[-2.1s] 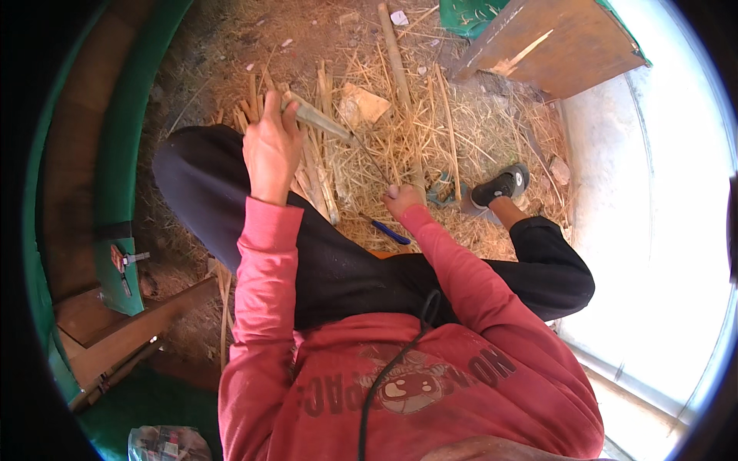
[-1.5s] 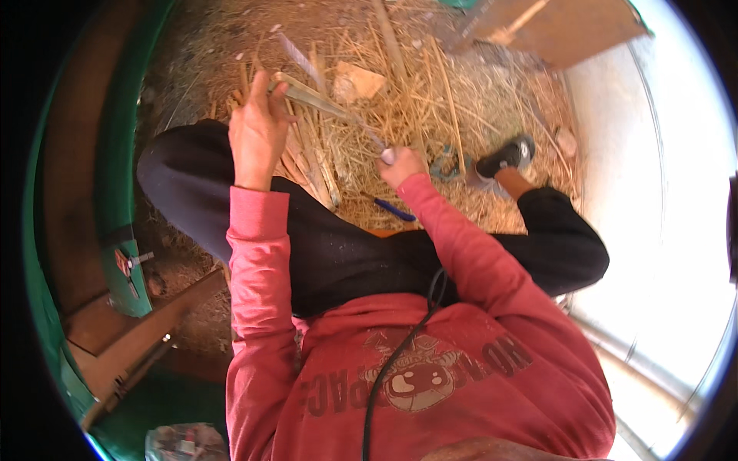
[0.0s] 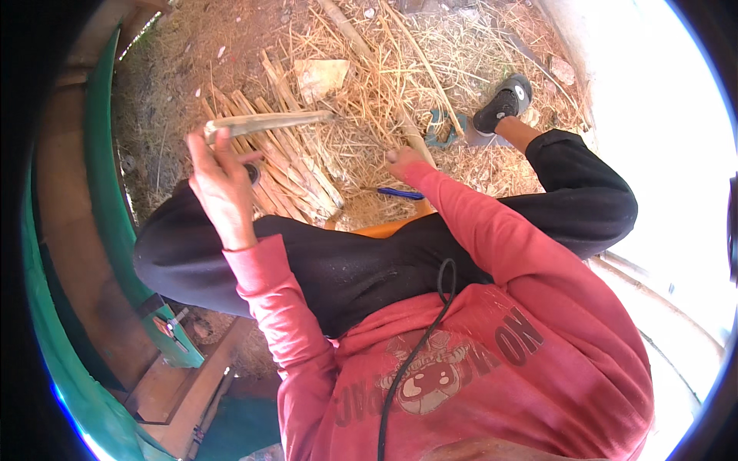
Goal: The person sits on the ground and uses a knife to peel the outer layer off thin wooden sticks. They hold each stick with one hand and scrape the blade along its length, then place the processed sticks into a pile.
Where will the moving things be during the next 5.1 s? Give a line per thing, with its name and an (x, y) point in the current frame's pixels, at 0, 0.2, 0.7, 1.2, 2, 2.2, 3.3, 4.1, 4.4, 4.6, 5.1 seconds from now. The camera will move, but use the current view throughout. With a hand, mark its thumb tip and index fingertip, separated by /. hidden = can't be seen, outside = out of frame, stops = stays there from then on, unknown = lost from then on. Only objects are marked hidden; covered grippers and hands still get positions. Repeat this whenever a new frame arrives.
pale split wooden stick: (270, 121) (270, 118) (260, 142) (261, 142) (260, 146) (251, 149) (251, 121) (269, 133) (276, 132) (282, 128) (283, 131)
long machete: (364, 136) (359, 124) (384, 127) (318, 110) (379, 98) (388, 102) (403, 114) stops
small blue-handled knife: (392, 191) (392, 191) (392, 191) (392, 191) (392, 191) (392, 191) (374, 121) (271, 154) (262, 155) (273, 155) (266, 167)
left hand: (223, 127)/(219, 126) (225, 124)/(218, 122) (198, 168)/(193, 170) (216, 165)/(197, 167) (211, 159)/(204, 164) (196, 166)/(194, 169) (213, 144)/(209, 142) (238, 161)/(226, 159) (241, 166)/(230, 160) (237, 166)/(228, 156) (243, 170)/(234, 161)
right hand: (383, 166)/(395, 164) (382, 158)/(394, 156) (414, 154)/(426, 155) (380, 153)/(383, 145) (418, 137)/(426, 137) (414, 148)/(426, 136) (373, 131)/(380, 129) (284, 175)/(290, 153) (280, 168)/(280, 151) (289, 172)/(284, 159) (287, 186)/(280, 171)

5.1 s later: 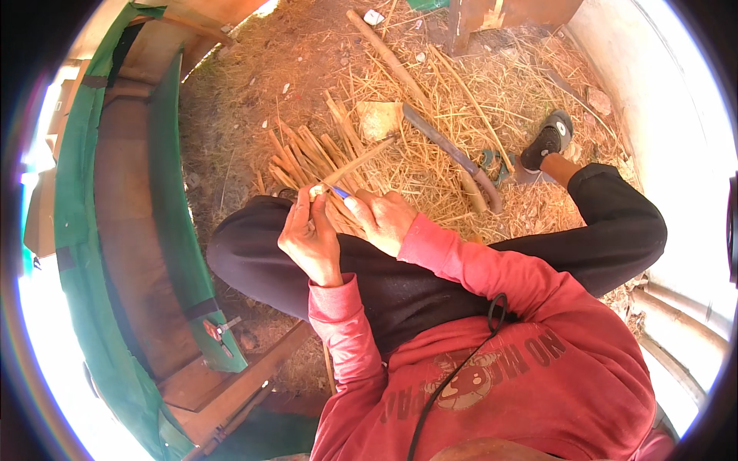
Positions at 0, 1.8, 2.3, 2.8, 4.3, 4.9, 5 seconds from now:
small blue-handled knife: (339, 192) (360, 178) (349, 179) (346, 181) (328, 187) (343, 185) (334, 189)
left hand: (317, 194)/(310, 185) (315, 195)/(308, 183) (308, 201)/(302, 191) (316, 194)/(308, 185) (310, 198)/(300, 196) (313, 194)/(304, 192) (307, 200)/(301, 199)
right hand: (355, 212)/(348, 199) (368, 180)/(379, 188) (352, 189)/(359, 195) (351, 195)/(356, 191) (337, 204)/(348, 195) (343, 200)/(342, 188) (341, 202)/(346, 194)

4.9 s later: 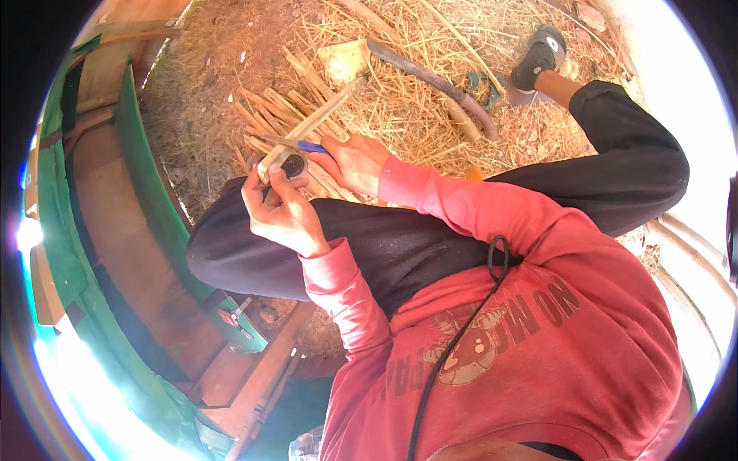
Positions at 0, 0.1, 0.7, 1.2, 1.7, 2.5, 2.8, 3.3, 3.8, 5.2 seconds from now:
small blue-handled knife: (303, 145) (298, 150) (305, 146) (352, 113) (403, 95) (334, 122) (338, 112) (411, 96) (395, 99) (352, 101)
left hand: (271, 164)/(264, 164) (269, 172)/(264, 171) (267, 174)/(256, 169) (264, 177)/(254, 172) (264, 187)/(256, 182) (265, 180)/(263, 181) (260, 177)/(259, 176) (261, 177)/(259, 178) (263, 174)/(262, 176) (264, 179)/(265, 181)
right hand: (308, 161)/(306, 147) (309, 162)/(316, 151) (310, 152)/(325, 158) (349, 117)/(368, 124) (392, 95)/(409, 106) (335, 128)/(353, 133) (337, 116)/(358, 128) (406, 98)/(420, 109) (379, 108)/(395, 111) (351, 106)/(368, 113)

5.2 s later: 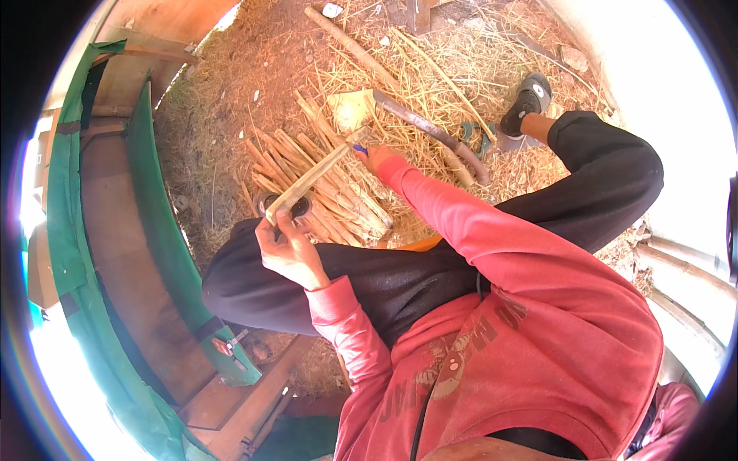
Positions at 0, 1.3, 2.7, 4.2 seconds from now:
small blue-handled knife: (357, 148) (369, 146) (411, 137) (324, 190)
left hand: (279, 211)/(279, 213) (289, 211)/(283, 204) (293, 212)/(286, 199) (295, 211)/(290, 204)
right hand: (357, 153)/(371, 160) (371, 149)/(382, 150) (407, 144)/(413, 144) (323, 200)/(331, 192)

